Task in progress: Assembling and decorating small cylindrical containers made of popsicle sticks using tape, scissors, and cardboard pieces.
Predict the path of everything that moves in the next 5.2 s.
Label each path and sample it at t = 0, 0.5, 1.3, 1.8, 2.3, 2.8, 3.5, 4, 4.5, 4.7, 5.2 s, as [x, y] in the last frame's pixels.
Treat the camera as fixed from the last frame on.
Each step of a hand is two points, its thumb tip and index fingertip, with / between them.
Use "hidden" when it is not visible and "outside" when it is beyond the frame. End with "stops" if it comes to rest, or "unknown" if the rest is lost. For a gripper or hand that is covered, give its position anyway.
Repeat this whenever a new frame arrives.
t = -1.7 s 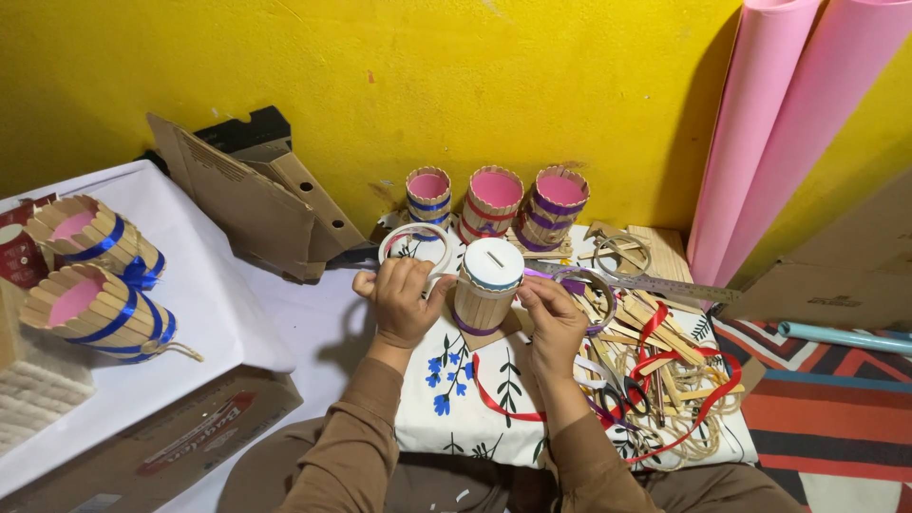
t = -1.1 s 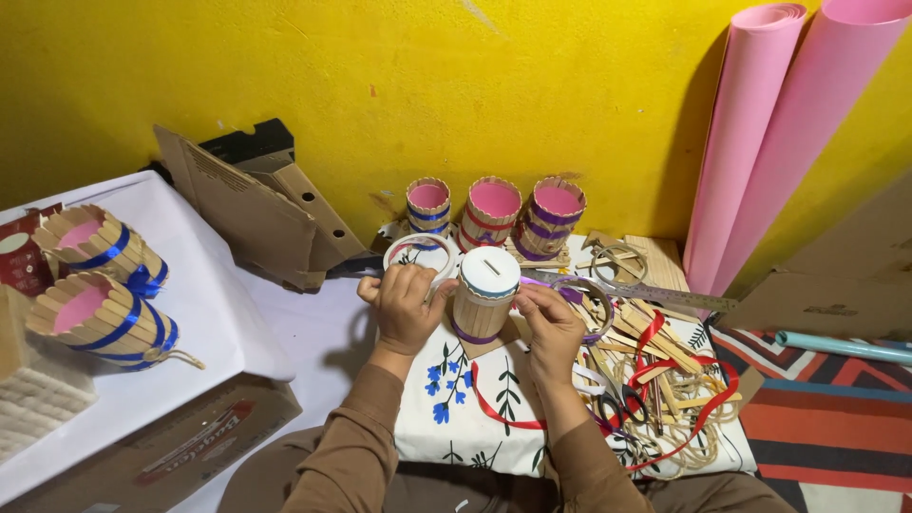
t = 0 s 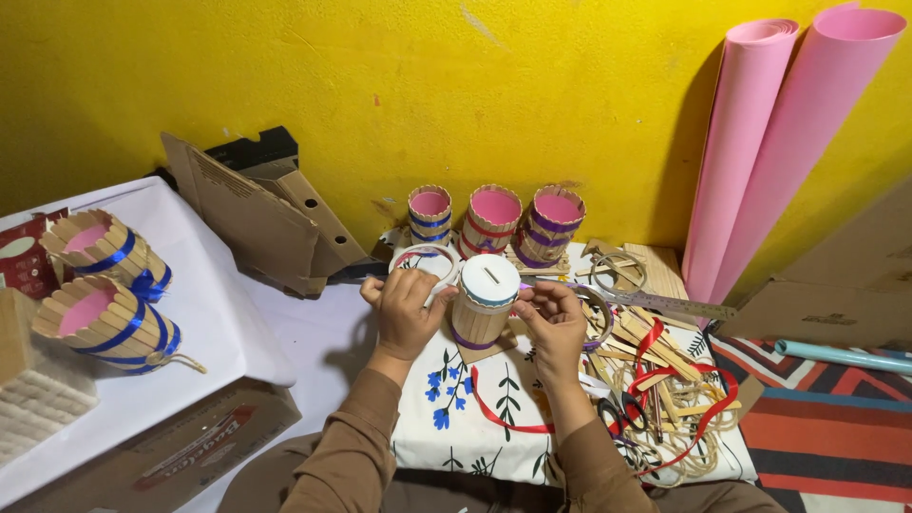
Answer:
popsicle-stick coin bank with white slotted lid: [484, 304] [484, 304] [484, 304] [484, 305] [498, 314] [507, 327] [489, 344] [489, 344] [495, 338] [482, 340] [468, 347]
white double-sided tape roll: [425, 269] [426, 269] [428, 273] [431, 271] [440, 270] [454, 276] [474, 275] [485, 277] [500, 272] [518, 279] [537, 279]
left hand: [462, 287]/[439, 284] [461, 287]/[443, 285] [461, 290]/[442, 288] [460, 286]/[444, 284] [481, 290]/[459, 286] [485, 295]/[471, 291] [473, 300]/[474, 294] [463, 297]/[459, 277] [532, 361]/[479, 299] [512, 362]/[480, 297] [457, 330]/[468, 297]
right hand: [513, 301]/[539, 281] [510, 300]/[521, 284] [512, 304]/[519, 281] [481, 327]/[512, 263] [498, 325]/[518, 267] [504, 342]/[535, 279] [540, 297]/[533, 275] [514, 295]/[504, 293] [524, 292]/[523, 290] [534, 290]/[530, 287] [550, 295]/[546, 294]

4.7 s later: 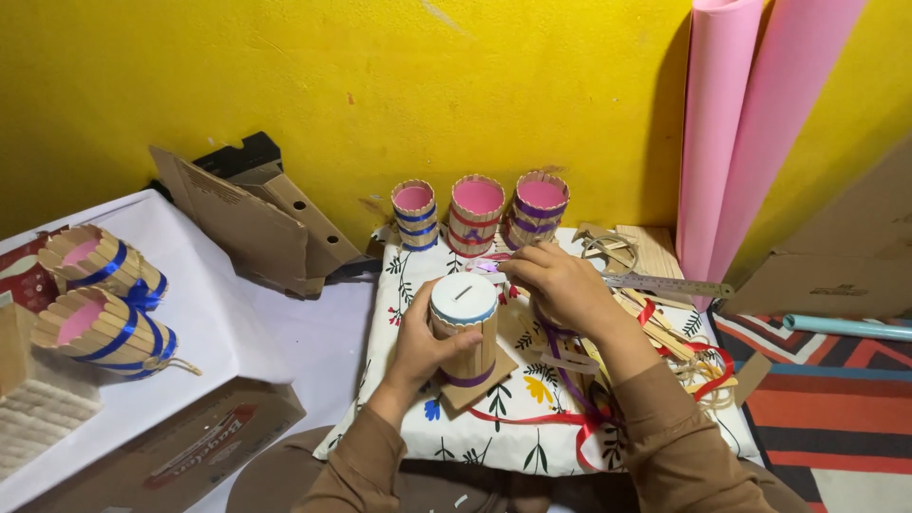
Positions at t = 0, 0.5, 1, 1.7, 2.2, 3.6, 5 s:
popsicle-stick coin bank with white slotted lid: [465, 329] [452, 337] [448, 335] [448, 330] [452, 332] [427, 324] [429, 344]
white double-sided tape roll: [496, 266] [511, 265] [520, 272] [535, 285] [547, 305] [484, 356] [539, 408]
left hand: [491, 348]/[461, 287] [435, 320]/[450, 287] [437, 323]/[441, 290] [450, 323]/[445, 288] [461, 334]/[453, 285] [430, 304]/[457, 281] [417, 331]/[446, 289]
right hand: [511, 277]/[508, 274] [524, 281]/[521, 279] [535, 286]/[531, 286] [552, 300]/[548, 301] [558, 338]/[557, 327] [488, 353]/[480, 332] [524, 362]/[500, 345]

